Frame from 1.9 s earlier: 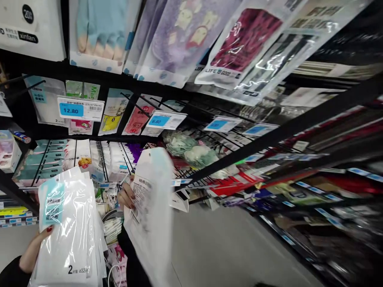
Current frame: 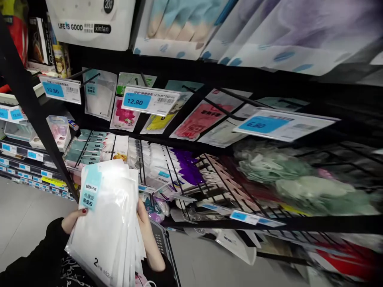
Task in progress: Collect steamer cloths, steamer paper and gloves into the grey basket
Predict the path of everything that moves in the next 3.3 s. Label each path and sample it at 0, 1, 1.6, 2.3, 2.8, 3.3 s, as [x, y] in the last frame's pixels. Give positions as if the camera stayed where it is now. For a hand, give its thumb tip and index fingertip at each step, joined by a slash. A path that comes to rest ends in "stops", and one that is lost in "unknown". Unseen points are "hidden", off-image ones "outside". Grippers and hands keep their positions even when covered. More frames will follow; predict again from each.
stack of white steamer cloth packs: [108, 222] [97, 223] [97, 208] [96, 206] [97, 216] [103, 220]
white steamer cloth pack: hidden [146, 210] [222, 245] [232, 256] [152, 193] [135, 196]
left hand: [87, 211]/[93, 205] [90, 208]/[92, 198] [86, 204]/[84, 193] [83, 203]/[82, 193] [79, 208]/[74, 208] [81, 210]/[84, 207]
right hand: [132, 204]/[129, 194] [168, 204]/[171, 203] [192, 203]/[178, 199] [215, 214]/[174, 197] [174, 196]/[168, 194] [131, 200]/[127, 192]

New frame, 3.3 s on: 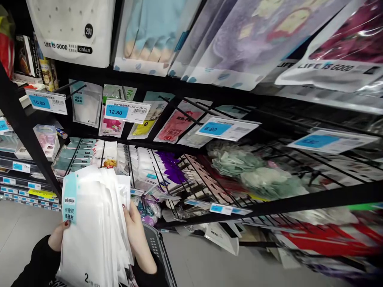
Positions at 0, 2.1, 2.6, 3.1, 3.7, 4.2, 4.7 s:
stack of white steamer cloth packs: [95, 227] hidden hidden hidden [92, 232] [93, 235] [97, 234]
white steamer cloth pack: hidden [199, 220] [205, 229] [125, 201] [118, 208] hidden hidden
right hand: [121, 203]/[118, 197] [166, 196]/[163, 193] [184, 204]/[158, 200] [145, 199]/[144, 202] [119, 221]/[117, 210] [112, 233]/[119, 212] [111, 221]/[111, 223]

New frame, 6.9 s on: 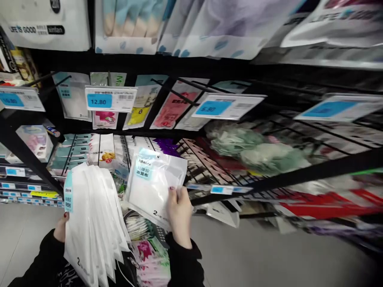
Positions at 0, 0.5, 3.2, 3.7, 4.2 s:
left hand: [67, 211]/[70, 209] [69, 214]/[74, 209] [71, 206]/[72, 199] [71, 210]/[76, 203] [83, 212]/[85, 209]
right hand: [165, 184]/[164, 188] [114, 202]/[109, 197] unknown

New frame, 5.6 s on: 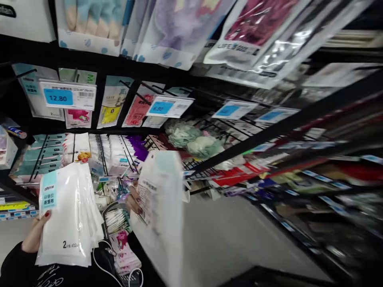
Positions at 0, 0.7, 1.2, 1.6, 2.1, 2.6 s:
stack of white steamer cloth packs: [68, 215] [67, 214] [69, 219] [78, 224] [79, 226] [78, 231]
white steamer cloth pack: [159, 211] [162, 177] [143, 179] [105, 194] hidden hidden
left hand: [54, 212]/[54, 209] [54, 212]/[52, 208] [50, 212]/[49, 209] [49, 216]/[47, 218] [58, 216]/[57, 218] [62, 223]/[66, 215]
right hand: [147, 186]/[129, 185] [144, 171]/[137, 173] [158, 178]/[145, 177] [110, 195]/[107, 197] [100, 212]/[96, 200] [101, 216]/[104, 202]

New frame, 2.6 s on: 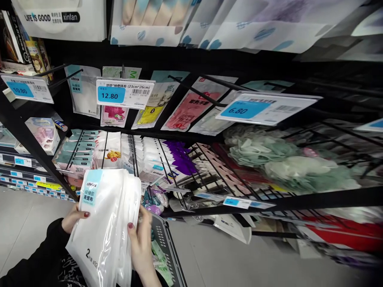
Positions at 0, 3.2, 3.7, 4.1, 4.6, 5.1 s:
stack of white steamer cloth packs: [103, 227] [107, 209] [112, 217] [103, 221] [99, 229] [96, 223]
white steamer cloth pack: hidden hidden [112, 217] [104, 218] [111, 217] [153, 192]
left hand: [89, 214]/[92, 207] [84, 199]/[86, 190] [97, 206]/[82, 186] [85, 210]/[94, 200] [82, 207]/[88, 195] [84, 211]/[88, 195]
right hand: [129, 222]/[132, 207] [137, 194]/[136, 191] [129, 218]/[127, 202] unknown

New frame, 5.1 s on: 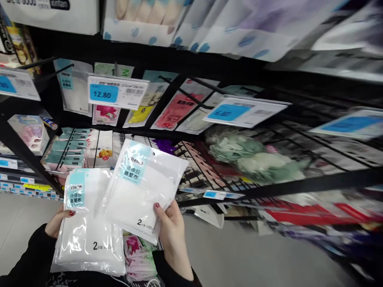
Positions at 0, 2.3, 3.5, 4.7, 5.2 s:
stack of white steamer cloth packs: [89, 223] [96, 227] [92, 223] [95, 222] [100, 224]
white steamer cloth pack: hidden hidden [174, 221] hidden [134, 223]
left hand: [76, 212]/[80, 196] [72, 222]/[81, 213] [76, 215]/[82, 204] [74, 215]/[77, 212] [76, 216]/[84, 209]
right hand: [154, 201]/[158, 190] [148, 192]/[143, 197] [160, 192]/[149, 190] unknown

